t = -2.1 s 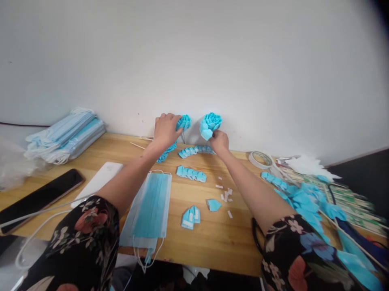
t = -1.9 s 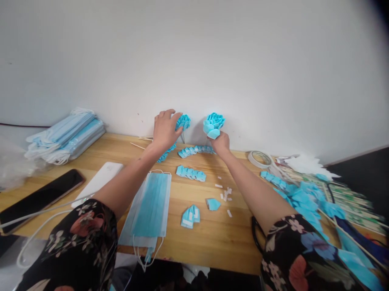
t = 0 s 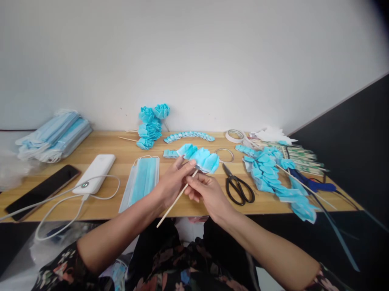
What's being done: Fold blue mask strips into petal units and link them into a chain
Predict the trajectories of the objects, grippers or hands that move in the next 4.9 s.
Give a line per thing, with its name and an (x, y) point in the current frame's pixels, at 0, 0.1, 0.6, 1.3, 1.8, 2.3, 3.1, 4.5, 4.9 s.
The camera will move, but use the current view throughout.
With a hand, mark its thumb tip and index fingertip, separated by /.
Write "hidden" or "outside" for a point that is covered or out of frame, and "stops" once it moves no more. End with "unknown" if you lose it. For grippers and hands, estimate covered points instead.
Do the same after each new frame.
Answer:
blue mask rose on a wooden stick: (199, 158) (199, 159) (194, 168) (209, 192) (208, 192) (207, 191) (209, 194) stops
left hand: (199, 161)/(196, 164) (199, 163)/(195, 166) (192, 167)/(190, 169) (209, 188)/(205, 193) (208, 191)/(206, 190) (195, 181)/(199, 178) (206, 194)/(210, 191) (205, 192)/(203, 191) (205, 196)/(204, 190)
right hand: (186, 177)/(189, 188) (186, 179)/(187, 190) (190, 199)/(186, 207) (217, 176)/(210, 170) (213, 177)/(208, 176) (214, 179)/(209, 179) (214, 183)/(209, 182) (216, 195)/(205, 190) (216, 195)/(207, 190)

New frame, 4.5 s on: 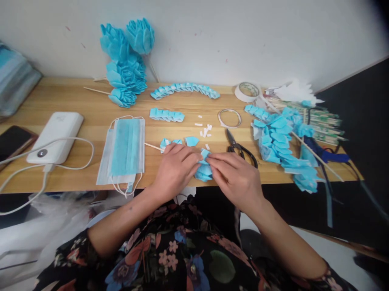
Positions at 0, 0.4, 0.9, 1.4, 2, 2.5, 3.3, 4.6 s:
blue mask rose on a wooden stick: (204, 167) (204, 167) (203, 167) (204, 166) (205, 166) (206, 165) (207, 165) (187, 177)
left hand: (201, 164)/(200, 161) (201, 168)/(201, 160) (200, 161)/(196, 162) (197, 169)/(197, 168) (196, 170)/(200, 167) (196, 167)/(201, 165) (197, 162)/(203, 160) (168, 160)/(186, 160)
right hand: (215, 167)/(202, 161) (216, 167)/(204, 161) (214, 167)/(205, 161) (215, 168)/(206, 155) (217, 177)/(208, 171) (223, 173)/(213, 164) (222, 163)/(211, 156) (212, 169)/(196, 160)

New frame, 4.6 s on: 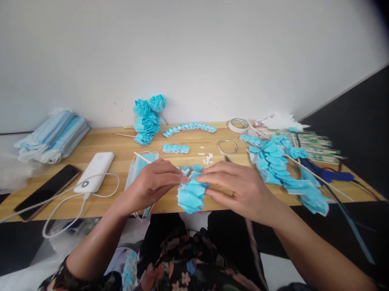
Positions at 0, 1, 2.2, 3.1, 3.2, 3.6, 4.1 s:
blue mask rose on a wooden stick: (191, 194) (198, 199) (199, 169) (200, 164) (200, 163) (201, 161) (200, 158)
left hand: (178, 183)/(191, 182) (181, 189)/(191, 187) (193, 175)/(189, 171) (197, 171)/(190, 177) (197, 169)/(190, 176) (198, 167)/(193, 173) (196, 164)/(191, 170)
right hand: (207, 187)/(196, 181) (221, 188)/(207, 174) (204, 171)/(206, 150) (197, 172)/(204, 149) (197, 171)/(205, 148) (199, 167)/(207, 146) (199, 162)/(207, 142)

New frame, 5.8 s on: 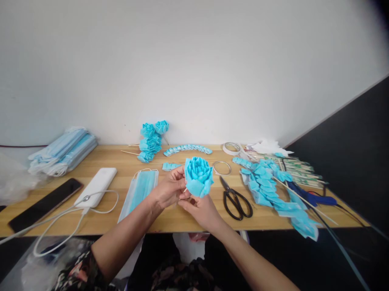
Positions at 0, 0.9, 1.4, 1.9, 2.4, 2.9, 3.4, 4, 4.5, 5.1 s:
blue mask rose on a wooden stick: (198, 176) (199, 158) (190, 161) (180, 155) (173, 156) (176, 146) (174, 125) (178, 121) (180, 127) (177, 127)
left hand: (191, 181)/(190, 181) (186, 169)/(182, 153) (190, 168)/(180, 145) (175, 167)/(182, 166) (181, 171)/(184, 174) (177, 165)/(177, 166) (179, 142)/(177, 146) (178, 130)/(179, 133) (179, 135)/(180, 138) (177, 136)/(178, 139)
right hand: (180, 201)/(177, 199) (181, 190)/(181, 194) (182, 189)/(182, 192) (184, 184)/(182, 183) (183, 184)/(181, 183) (185, 184)/(180, 177) (201, 199)/(196, 195) (200, 200)/(194, 200) stops

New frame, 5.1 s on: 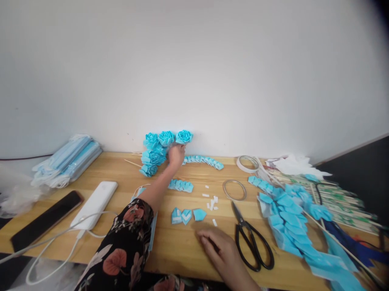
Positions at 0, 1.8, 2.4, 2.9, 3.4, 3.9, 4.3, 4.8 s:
small folded blue petal: (199, 214) (199, 214) (199, 214) (199, 214) (199, 214) (199, 214) (199, 212) (205, 200)
small white paper scraps: (212, 203) (212, 203) (212, 203) (213, 223) (212, 230) stops
left hand: (184, 146)/(185, 149) outside outside outside outside (194, 214)/(195, 217) (202, 200)/(205, 203) (203, 203)/(206, 197)
right hand: (204, 238)/(197, 238) (195, 287)/(178, 285) (211, 168)/(205, 171) (208, 197)/(200, 201) (243, 251)/(236, 232) (222, 229)/(214, 219) (206, 212)/(207, 212) (209, 197)/(212, 194)

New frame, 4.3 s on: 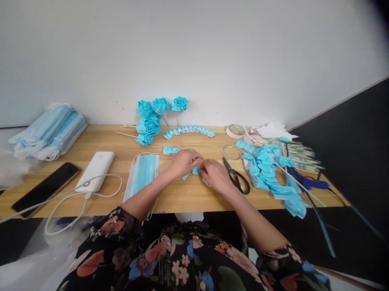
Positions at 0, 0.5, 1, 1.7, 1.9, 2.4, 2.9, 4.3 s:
small folded blue petal: (196, 171) (202, 157) (200, 149) (199, 150) (197, 151) (192, 147) (193, 150) (194, 151)
left hand: (199, 158)/(202, 161) (201, 158)/(203, 155) (194, 152)/(195, 153) (197, 151)/(196, 159) (197, 157)/(193, 161) (194, 152)/(190, 158) stops
right hand: (202, 169)/(202, 170) (205, 155)/(207, 153) (206, 143)/(204, 144) (203, 148)/(204, 153) (201, 149)/(202, 154) (200, 152)/(196, 152) stops

